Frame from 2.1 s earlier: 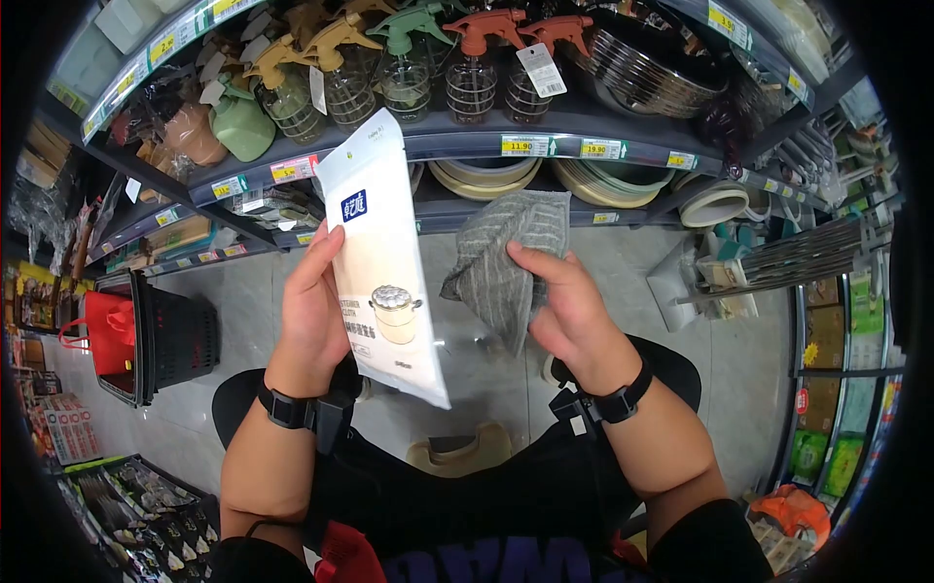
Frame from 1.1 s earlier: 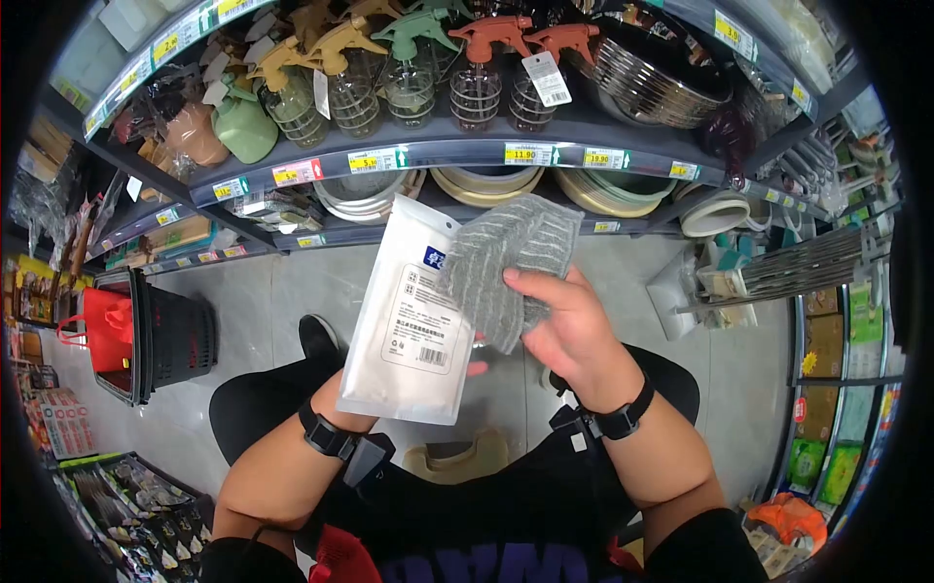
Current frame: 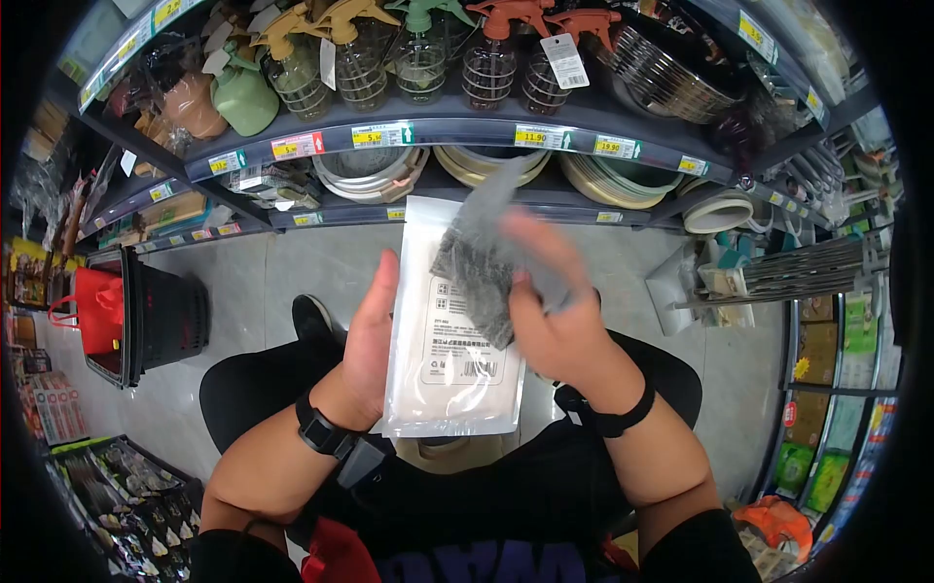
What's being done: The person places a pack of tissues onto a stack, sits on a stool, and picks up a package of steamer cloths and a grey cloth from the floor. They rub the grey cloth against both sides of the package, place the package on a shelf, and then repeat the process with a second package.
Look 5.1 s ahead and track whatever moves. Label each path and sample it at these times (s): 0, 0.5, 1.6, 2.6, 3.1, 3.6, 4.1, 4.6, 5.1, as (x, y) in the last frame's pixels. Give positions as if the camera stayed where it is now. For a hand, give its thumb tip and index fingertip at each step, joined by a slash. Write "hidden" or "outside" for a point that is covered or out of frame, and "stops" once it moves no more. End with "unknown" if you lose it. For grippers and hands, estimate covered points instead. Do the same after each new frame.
white steamer cloth package: (454, 321) (428, 287) (422, 277) (442, 310) (429, 277) (407, 261) (374, 254) (414, 191) hidden
grey striped cloth: (485, 262) (395, 339) (384, 336) (439, 262) (385, 319) (380, 318) (388, 367) (447, 290) (497, 223)
left hand: (379, 248)/(478, 252) (347, 235)/(449, 237) (346, 221)/(440, 219) (367, 240)/(465, 249) (367, 235)/(452, 239) (330, 219)/(432, 225) (314, 230)/(388, 214) (392, 239)/(408, 218) unknown
right hand: (504, 299)/(487, 240) (449, 357)/(411, 319) (422, 366)/(381, 325) (476, 305)/(434, 259) (434, 342)/(394, 291) (438, 338)/(389, 290) (404, 404)/(371, 328) (493, 284)/(496, 232) (476, 238)/(474, 235)

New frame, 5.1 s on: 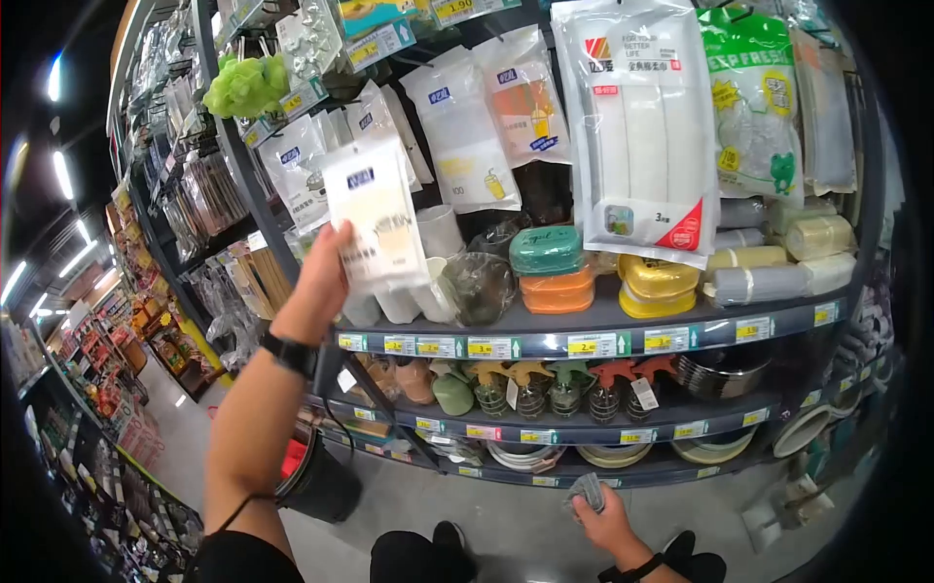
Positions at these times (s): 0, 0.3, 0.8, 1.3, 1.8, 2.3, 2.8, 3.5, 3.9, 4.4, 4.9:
white steamer cloth package: (375, 213) (347, 170) (331, 160) (315, 163) (330, 159) (369, 150) stops
grey striped cloth: (587, 494) (567, 482) (557, 482) (554, 484) (550, 492) (563, 491) (528, 528) outside (397, 573) (415, 566) outside
left hand: (350, 225)/(360, 219) (323, 178)/(331, 172) (307, 167)/(316, 164) (292, 163)/(299, 161) (309, 160)/(312, 161) (362, 199)/(335, 182) (522, 563)/(522, 511) outside/(446, 557) (403, 582)/(402, 550) (411, 570)/(412, 533) outside/(437, 556)
right hand: (575, 501)/(575, 499) (556, 489)/(560, 484) (546, 491)/(550, 483) (542, 496)/(551, 478) (538, 503)/(542, 485) (553, 494)/(553, 486) (530, 521)/(528, 512) unknown

